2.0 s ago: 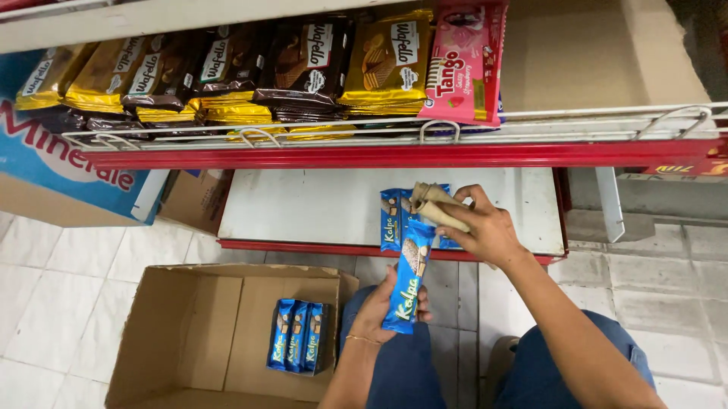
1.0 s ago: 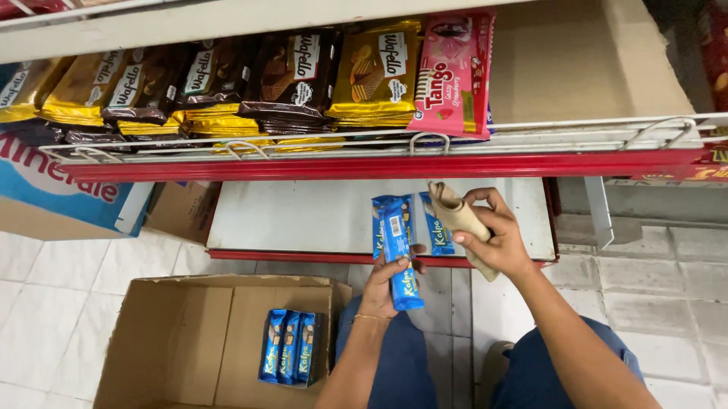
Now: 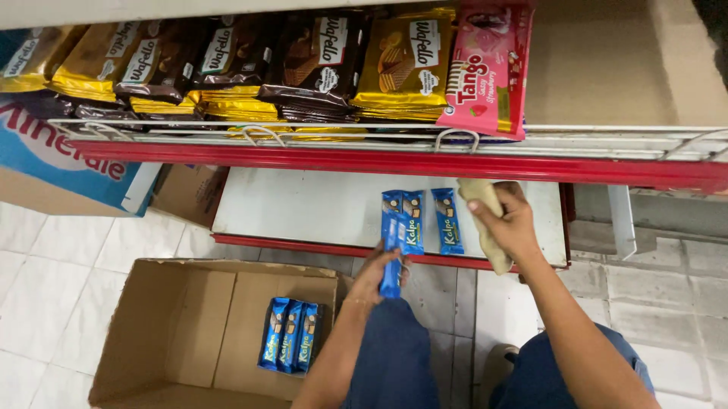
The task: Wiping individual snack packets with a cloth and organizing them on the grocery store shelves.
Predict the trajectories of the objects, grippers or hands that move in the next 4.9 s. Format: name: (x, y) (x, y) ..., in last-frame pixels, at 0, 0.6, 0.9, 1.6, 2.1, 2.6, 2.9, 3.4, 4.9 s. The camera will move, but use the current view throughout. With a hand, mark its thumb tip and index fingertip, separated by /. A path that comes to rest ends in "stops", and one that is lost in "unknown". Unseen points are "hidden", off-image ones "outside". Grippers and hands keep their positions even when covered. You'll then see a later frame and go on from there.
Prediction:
beige cloth: (485, 218) (502, 226) (508, 219) (493, 220) (495, 226) (492, 228) (443, 238) (416, 258) (426, 251)
blue Kalpa wafer packet: (391, 256) (372, 212) (364, 217) stops
blue Kalpa wafer packet: hidden hidden hidden hidden (283, 324) (289, 315) (375, 269) (411, 286) (410, 298)
left hand: (395, 247)/(396, 240) (384, 216)/(367, 198) (333, 251)/(328, 237) (293, 334)/(283, 327) (299, 327)/(282, 326) (289, 306)/(276, 290) (350, 251)/(381, 253) (398, 263)/(420, 270) (384, 269)/(419, 270)
right hand: (473, 207)/(480, 196) (517, 182)/(502, 190) (535, 182)/(511, 176) (512, 186)/(488, 179) (514, 193)/(492, 193) (496, 210)/(498, 189) (432, 264)/(440, 242) (420, 276)/(412, 254) (427, 270)/(423, 249)

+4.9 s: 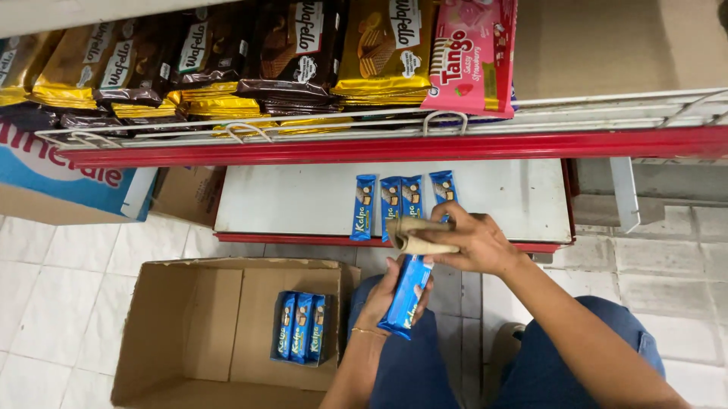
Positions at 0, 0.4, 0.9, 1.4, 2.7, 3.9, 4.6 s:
beige cloth: (423, 239) (423, 250) (482, 201) (504, 198) (455, 207) (474, 205) (405, 259)
blue Kalpa wafer packet: (411, 286) (404, 288) (421, 255) (434, 202) stops
blue Kalpa wafer packet: hidden hidden hidden hidden (305, 317) (376, 246) (414, 261)
left hand: (384, 258)/(420, 257) (377, 253)/(420, 251) (427, 247)/(420, 223) (450, 208)/(435, 183) (312, 326)/(296, 327) (350, 237)/(383, 240) (398, 241)/(415, 256)
right hand: (426, 258)/(421, 237) (425, 269)/(418, 250) (468, 210)/(473, 191) (491, 205)/(498, 182) (453, 220)/(453, 197) (464, 203)/(470, 196) (414, 274)/(403, 253)

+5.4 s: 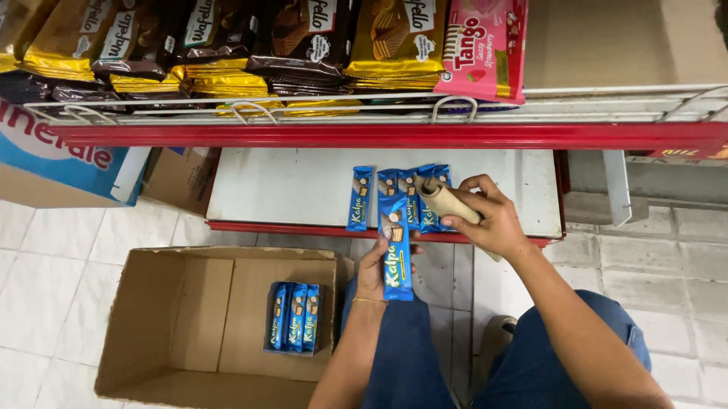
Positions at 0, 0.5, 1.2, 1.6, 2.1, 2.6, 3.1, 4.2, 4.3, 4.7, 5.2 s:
beige cloth: (450, 206) (387, 292) (449, 193) (492, 183) (488, 185) (465, 188) (444, 199) (455, 201) (461, 202) (442, 213) (390, 272)
blue Kalpa wafer packet: (396, 250) (405, 242) (426, 254) (471, 219) (468, 197) stops
blue Kalpa wafer packet: hidden hidden hidden hidden hidden hidden (292, 312) (290, 322) (271, 326) (363, 252) (414, 266)
left hand: (382, 237)/(401, 225) (371, 225)/(411, 225) (429, 255)/(429, 236) (479, 219)/(462, 195) (453, 214)/(444, 196) (291, 322)/(285, 322) (305, 327)/(300, 328) (300, 336)/(289, 331) (288, 338)/(283, 324) (340, 237)/(379, 244) (385, 244)/(418, 257)
right hand: (444, 219)/(447, 196) (404, 302)/(385, 284) (448, 209)/(452, 185) (482, 196)/(490, 168) (481, 194)/(487, 169) (460, 202)/(465, 176) (440, 213)/(443, 186) (449, 211)/(452, 187) (451, 212)/(457, 189) (435, 235)/(440, 214) (397, 286)/(387, 267)

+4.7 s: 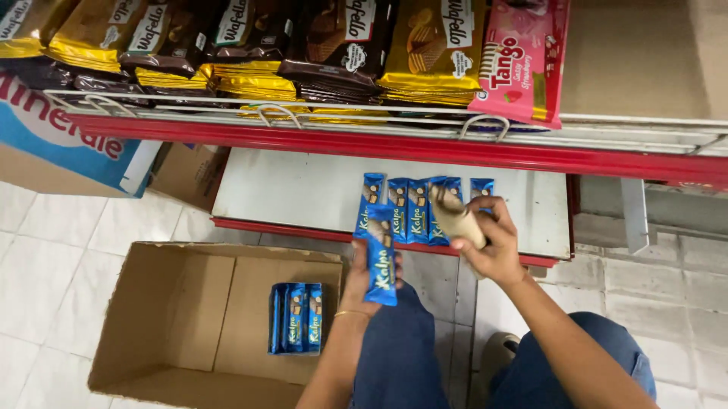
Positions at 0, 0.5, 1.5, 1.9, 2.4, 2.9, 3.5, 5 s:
beige cloth: (458, 220) (404, 277) (415, 283) (397, 295) (456, 201) (470, 206) (459, 204) (473, 196)
blue Kalpa wafer packet: (381, 256) (426, 273) (416, 250) (412, 251) (388, 252) (379, 202) (387, 202) (387, 202)
left hand: (351, 239)/(390, 248) (395, 248)/(428, 263) (393, 243)/(416, 258) (385, 232)/(407, 258) (375, 236)/(382, 247) (393, 204)/(368, 189) (269, 298)/(268, 299) (299, 325)/(291, 318)
right hand: (450, 242)/(456, 222) (410, 292)/(401, 271) (427, 299)/(417, 277) (412, 309)/(394, 288) (453, 219)/(459, 195) (467, 220)/(472, 194) (457, 216)/(461, 189) (465, 208)/(474, 184)

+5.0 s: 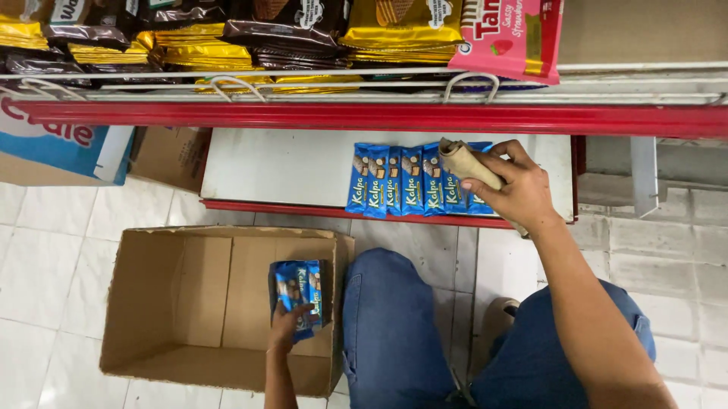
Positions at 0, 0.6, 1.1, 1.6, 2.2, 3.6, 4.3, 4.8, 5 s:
beige cloth: (473, 170) (421, 211) (396, 254) (445, 182) (400, 264) (501, 172) (489, 170) (459, 170) (458, 173)
blue Kalpa wafer packet: (293, 302) (377, 240) (405, 229) (406, 254) (390, 232) (413, 179) (427, 181) stops
left hand: (303, 306)/(294, 299) (337, 225)/(379, 225) (393, 227)/(412, 230) (396, 255)/(401, 243) (379, 263)/(389, 244) (429, 191)/(398, 168) (311, 227)/(311, 217) (321, 310)/(318, 306) (320, 301)/(316, 298)
right hand: (465, 184)/(474, 156) (421, 232)/(423, 210) (405, 267)/(392, 248) (436, 192)/(441, 175) (403, 279)/(398, 258) (484, 168)/(499, 148) (476, 171)/(488, 149) (453, 178)/(461, 155) (451, 181)/(459, 157)

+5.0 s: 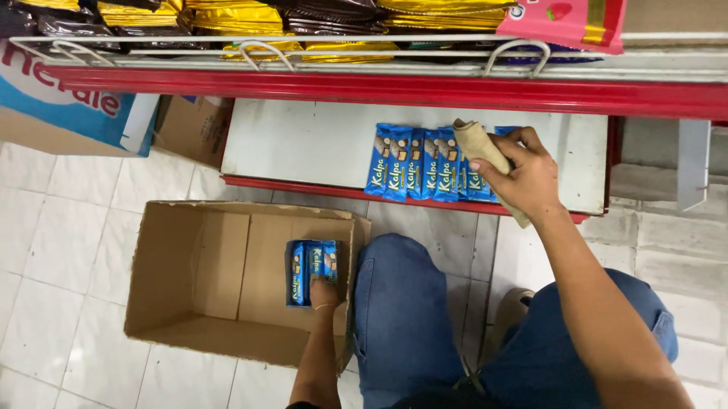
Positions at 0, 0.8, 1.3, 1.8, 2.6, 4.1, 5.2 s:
beige cloth: (485, 155) (487, 159) (512, 162) (419, 231) (433, 201) (420, 234) (501, 151)
blue Kalpa wafer packet: (328, 268) (324, 270) (281, 289) (401, 228) (418, 254) (409, 242) (419, 162)
left hand: (332, 280)/(329, 277) (329, 279)/(318, 279) (287, 288)/(282, 277) (363, 214)/(393, 209) (405, 242)/(422, 228) (392, 222)/(424, 234) (440, 170)/(415, 142)
right hand: (476, 163)/(486, 138) (477, 166)/(487, 140) (501, 156)/(508, 145) (424, 252)/(425, 226) (436, 220)/(435, 196) (427, 244)/(422, 222) (494, 158)/(506, 134)

